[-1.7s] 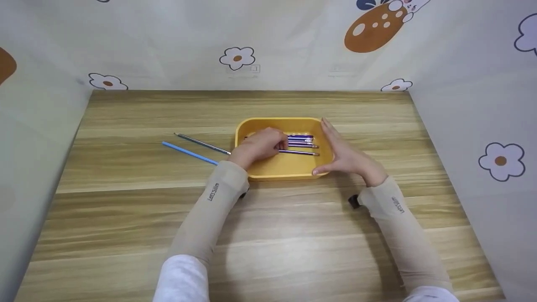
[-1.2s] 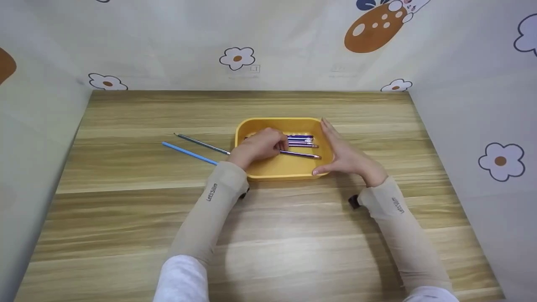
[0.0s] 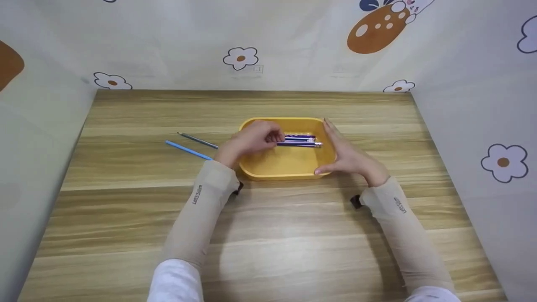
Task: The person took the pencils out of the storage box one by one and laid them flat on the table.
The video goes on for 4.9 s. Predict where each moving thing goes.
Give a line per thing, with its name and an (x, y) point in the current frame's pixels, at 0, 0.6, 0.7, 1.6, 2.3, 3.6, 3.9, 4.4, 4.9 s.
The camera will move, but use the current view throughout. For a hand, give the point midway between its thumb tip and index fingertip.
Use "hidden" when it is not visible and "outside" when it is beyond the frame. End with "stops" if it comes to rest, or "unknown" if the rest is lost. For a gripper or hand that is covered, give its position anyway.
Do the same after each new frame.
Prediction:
black striped pencil: (288, 143) (269, 135) (262, 134) (207, 149) (190, 166) stops
left hand: (275, 145) (253, 138) (247, 137) (193, 151) (176, 164) (185, 161) (193, 159) (214, 156) (236, 150)

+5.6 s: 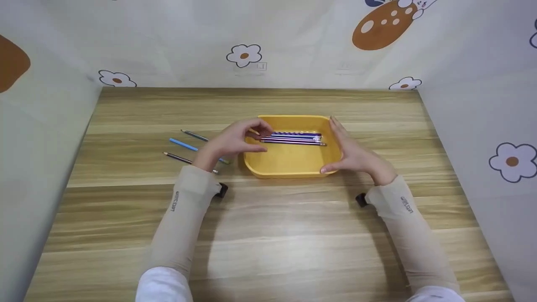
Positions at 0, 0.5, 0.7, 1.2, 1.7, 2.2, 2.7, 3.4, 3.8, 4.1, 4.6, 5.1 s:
left hand: (266, 143) (281, 143) (285, 145) (290, 148) (288, 149) (284, 147) (284, 147) (284, 148) (286, 147) (288, 145) (287, 141) (284, 137)

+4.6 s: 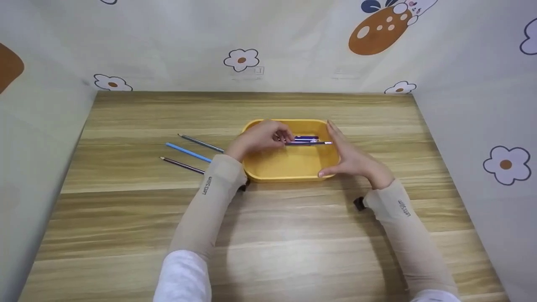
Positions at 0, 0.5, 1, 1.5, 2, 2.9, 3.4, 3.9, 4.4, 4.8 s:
dark purple pencil: (298, 143) (296, 139) (289, 130) (266, 120) (234, 116) (208, 120) (204, 126) stops
left hand: (285, 145) (282, 141) (273, 132) (251, 123) (221, 120) (195, 125) (194, 129) stops

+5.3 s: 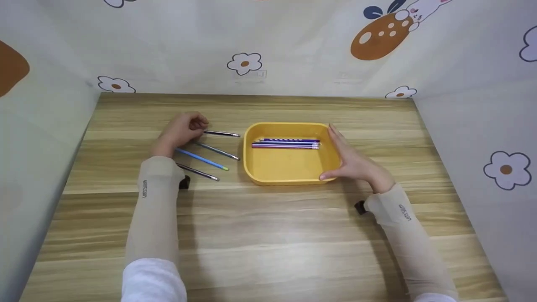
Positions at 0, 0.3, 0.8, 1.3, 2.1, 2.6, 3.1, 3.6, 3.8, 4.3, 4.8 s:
left hand: (202, 130) (204, 129) (213, 129) (221, 131) (240, 134) (252, 139) (263, 142) (270, 145) (273, 145) (275, 150) (276, 151)

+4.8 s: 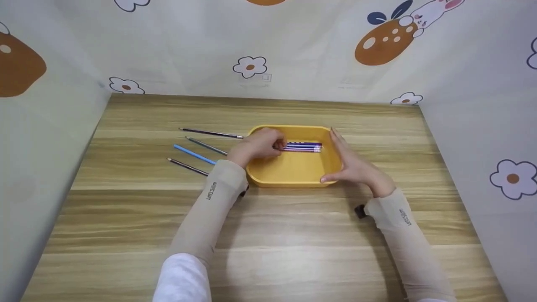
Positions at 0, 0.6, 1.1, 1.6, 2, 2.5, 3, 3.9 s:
red striped pencil: (288, 150) (288, 150) (287, 150) (287, 152) (289, 153) (296, 149) (300, 142) (286, 140)
left hand: (279, 153) (278, 152) (277, 152) (276, 155) (277, 152) (282, 151) (286, 147) (266, 147)

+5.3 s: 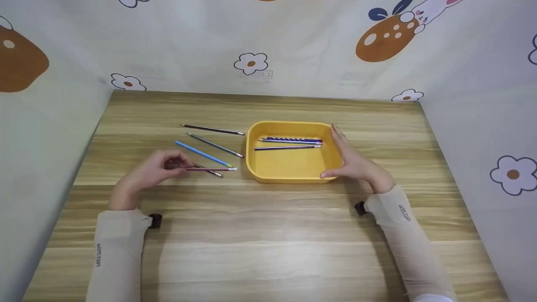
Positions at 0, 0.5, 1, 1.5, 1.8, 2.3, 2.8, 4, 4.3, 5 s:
red striped pencil: (201, 169) (187, 178) stops
left hand: (185, 171) (170, 179) (174, 173) (185, 169) (192, 167) (211, 163) (234, 159) (283, 153) (281, 151) (276, 152)

